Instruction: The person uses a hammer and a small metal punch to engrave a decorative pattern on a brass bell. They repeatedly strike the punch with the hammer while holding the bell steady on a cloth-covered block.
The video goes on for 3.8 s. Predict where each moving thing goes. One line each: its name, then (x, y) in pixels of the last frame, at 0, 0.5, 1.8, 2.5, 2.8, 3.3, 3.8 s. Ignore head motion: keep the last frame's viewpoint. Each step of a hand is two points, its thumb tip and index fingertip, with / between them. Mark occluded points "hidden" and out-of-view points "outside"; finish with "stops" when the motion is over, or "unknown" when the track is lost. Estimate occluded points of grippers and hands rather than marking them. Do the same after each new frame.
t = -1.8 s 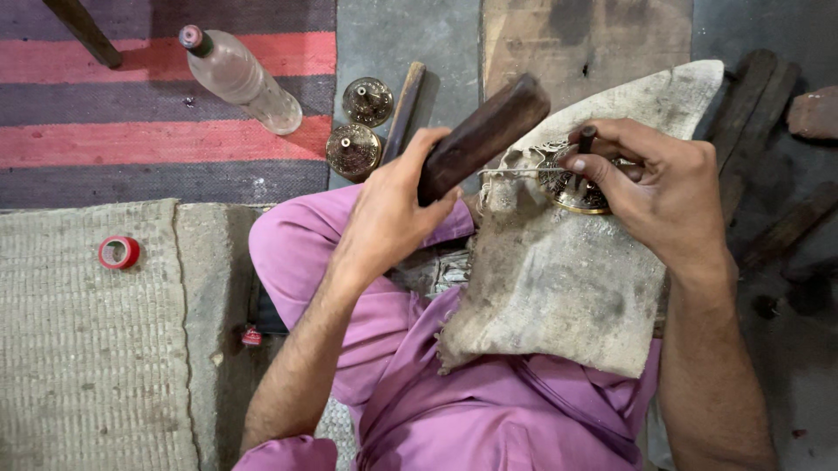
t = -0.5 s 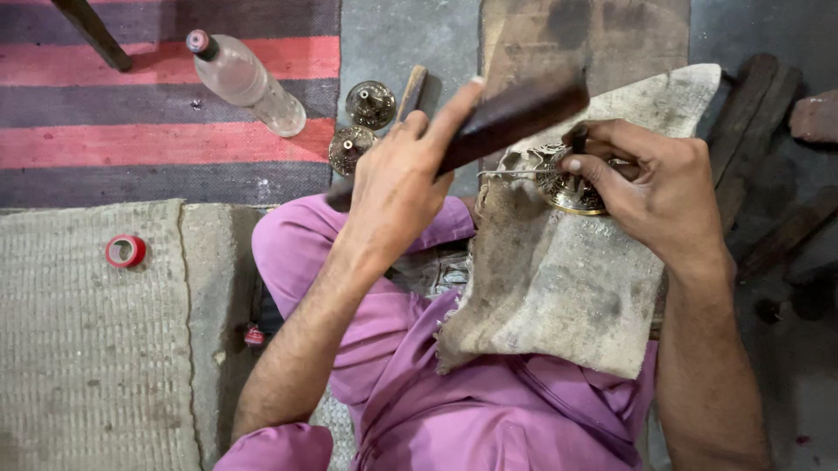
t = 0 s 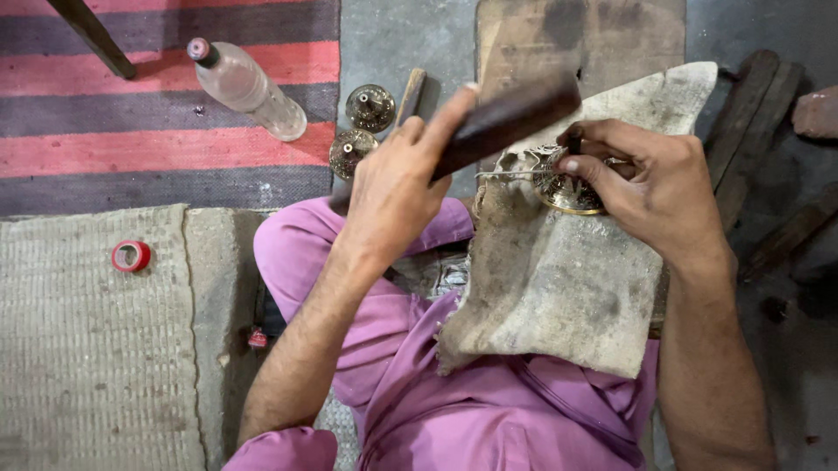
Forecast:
dark wooden mallet: (461, 140) (464, 137) (468, 123) (467, 132) (462, 128) (468, 143) (422, 271)
small metal punch: (574, 154) (572, 152) (571, 157) (572, 156) (573, 155) (579, 151) (658, 124)
left hand: (445, 167)/(468, 92) (445, 168)/(468, 88) (448, 168)/(469, 87) (442, 169)/(463, 87) (435, 167)/(473, 96) (447, 186)/(457, 101) (415, 297)/(430, 247)
right hand: (574, 159)/(572, 135) (569, 160)/(568, 133) (571, 164)/(570, 130) (572, 164)/(568, 135) (573, 165)/(569, 137) (579, 164)/(570, 137) (660, 113)/(645, 130)

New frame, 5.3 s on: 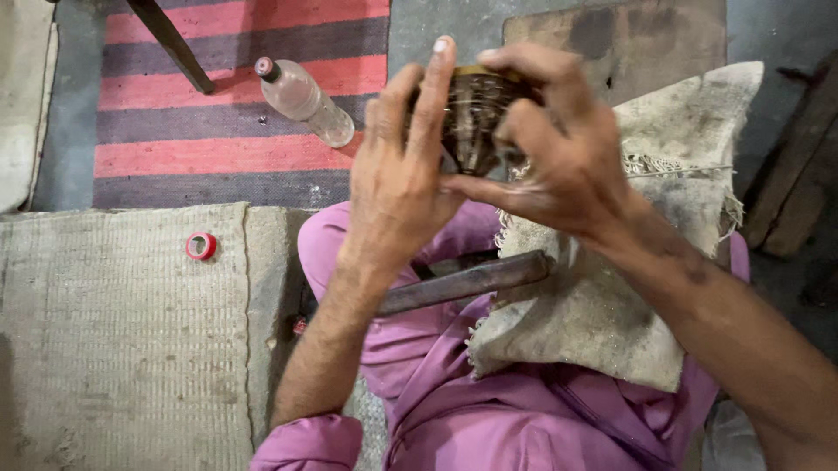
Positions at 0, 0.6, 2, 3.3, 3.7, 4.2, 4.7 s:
small metal punch: hidden (564, 134) (564, 112) (628, 108) (630, 105) (652, 77) (727, 108)
engraved brass bell: (474, 115) (398, 159) stops
engraved brass bell: (413, 116) (413, 116) (413, 116) (587, 130) (591, 150) (608, 149) (611, 161)
thin holding string: (670, 171) (670, 171) (670, 171) hidden hidden (604, 134) (649, 130)
left hand: (468, 169)/(437, 62) (415, 163)/(384, 126) (434, 99)/(406, 56) (550, 139)/(563, 120) (571, 183)/(578, 113) (598, 164)/(601, 86) (547, 159)/(589, 111)
right hand: (441, 178)/(504, 126) (533, 110)/(555, 153) (537, 76)/(553, 120) (608, 130)/(587, 114) (621, 137)/(591, 123) (619, 99)/(600, 97) (684, 106)/(682, 96)

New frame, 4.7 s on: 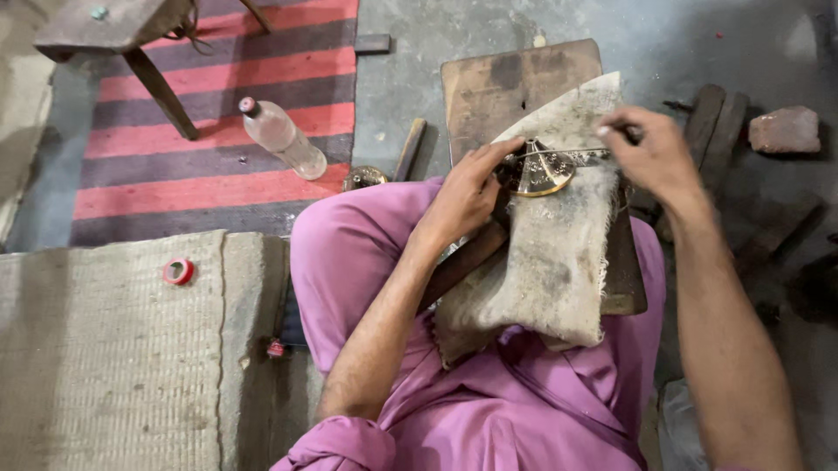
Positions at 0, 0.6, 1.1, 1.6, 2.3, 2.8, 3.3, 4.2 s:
dark wooden mallet: (448, 273) (439, 292) (432, 255) (427, 209) (418, 151) (424, 142) (417, 134) (421, 129)
small metal punch: (628, 133) (592, 174) (565, 175) (562, 178) (553, 174) (554, 177) (545, 170) (551, 175)
engraved brass bell: (538, 170) (535, 189) stops
thin holding string: (570, 150) (483, 167) stops
left hand: (493, 180)/(520, 138) (439, 347)/(439, 312) (453, 319)/(449, 284) (459, 280)/(450, 241) (439, 218)/(434, 164) (437, 182)/(465, 122) (428, 179)/(452, 114) (438, 185)/(451, 116)
right hand: (596, 133)/(594, 127) (586, 167)/(594, 155) (559, 178)/(564, 154) (560, 175)/(561, 161) (554, 172)/(552, 161) (557, 172)/(558, 160) (545, 167)/(545, 148) (548, 177)/(556, 164)

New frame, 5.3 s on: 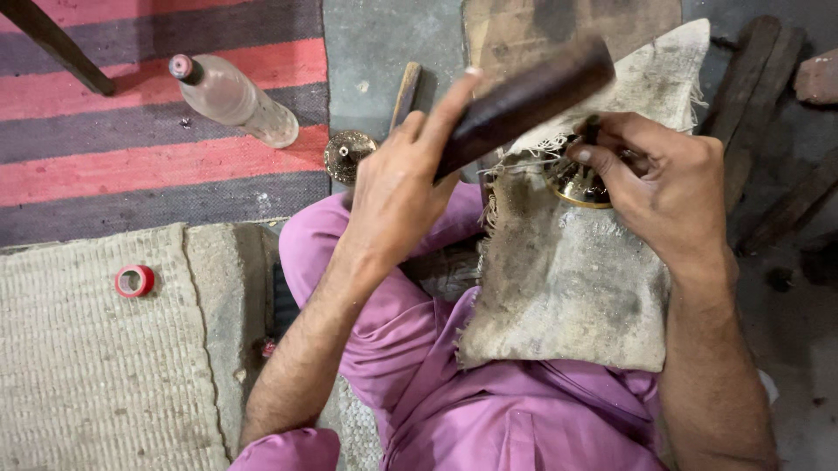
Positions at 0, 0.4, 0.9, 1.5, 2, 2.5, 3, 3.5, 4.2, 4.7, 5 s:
dark wooden mallet: (484, 126) (475, 140) (473, 139) (480, 122) (481, 120) (492, 123) (484, 141) (477, 141) (476, 139) (473, 140) (494, 129)
right hand: (586, 147)/(589, 129) (582, 148)/(587, 129) (582, 152)/(586, 130) (589, 148)/(590, 120) (586, 146)/(581, 128) (584, 149)/(579, 132) (583, 149)/(578, 130) (583, 153)/(578, 131) (581, 154)/(577, 134) (579, 158)/(576, 136) (577, 162)/(571, 140)

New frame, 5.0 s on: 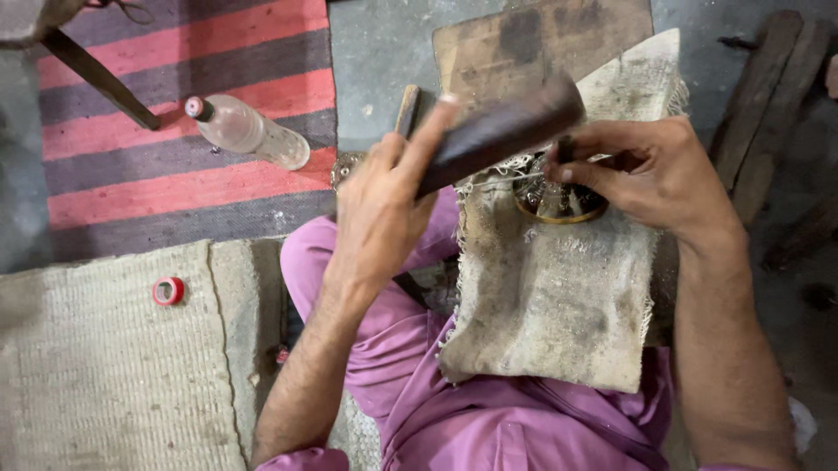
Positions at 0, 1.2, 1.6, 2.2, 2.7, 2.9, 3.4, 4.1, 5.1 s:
dark wooden mallet: (458, 152) (466, 153) (462, 148) (467, 141) (442, 152) (431, 228) (408, 304) (408, 304) (444, 289)
small metal punch: (566, 161) (564, 164) (560, 159) (560, 156) (582, 136) (647, 82) (683, 60) (691, 54) (581, 144)
engraved brass bell: (559, 192) (559, 192) (559, 192) (559, 192) (559, 192) (559, 192) (559, 192) (569, 172) (566, 185)
left hand: (436, 185)/(447, 108) (435, 183)/(452, 106) (433, 178)/(448, 101) (434, 176)/(445, 96) (412, 186)/(428, 113) (426, 261)/(435, 191) (550, 212)/(498, 132) (586, 215)/(567, 118) (450, 298)/(444, 260)
right hand: (567, 176)/(560, 154) (565, 178)/(555, 159) (564, 179)/(554, 157) (566, 178)/(551, 156) (584, 139)/(577, 135) (647, 77)/(638, 77) (692, 44)/(694, 36) (695, 30)/(705, 21) (571, 154)/(571, 130)

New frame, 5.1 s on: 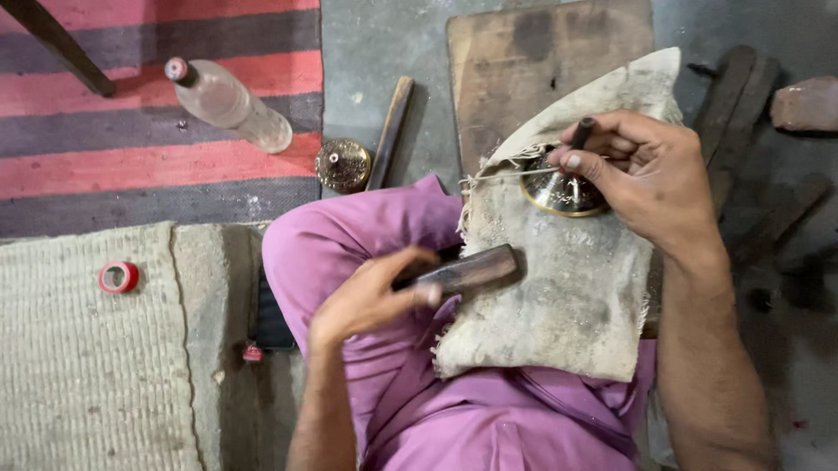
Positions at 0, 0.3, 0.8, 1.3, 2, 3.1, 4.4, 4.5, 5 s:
dark wooden mallet: (439, 281) (433, 268) (425, 177) (441, 137) (432, 147) (443, 148) (449, 139) (449, 154) (454, 150)
small metal punch: (576, 147) (571, 146) (571, 146) (569, 147) (568, 146) (556, 148) stops
left hand: (436, 293)/(428, 254) (434, 305)/(430, 262) (435, 215)/(418, 169) (436, 162)/(461, 77) (431, 166)/(451, 86) (427, 163)/(452, 85) (428, 171)/(441, 90) (428, 168)/(450, 92) (430, 165)/(453, 92)
right hand: (567, 156)/(568, 132) (560, 153)/(562, 126) (565, 152)/(567, 127) (565, 152)/(571, 124) (561, 154)/(565, 132) (553, 155)/(553, 132) (557, 150)/(548, 129) (554, 155)/(549, 136) (558, 157)/(552, 140)

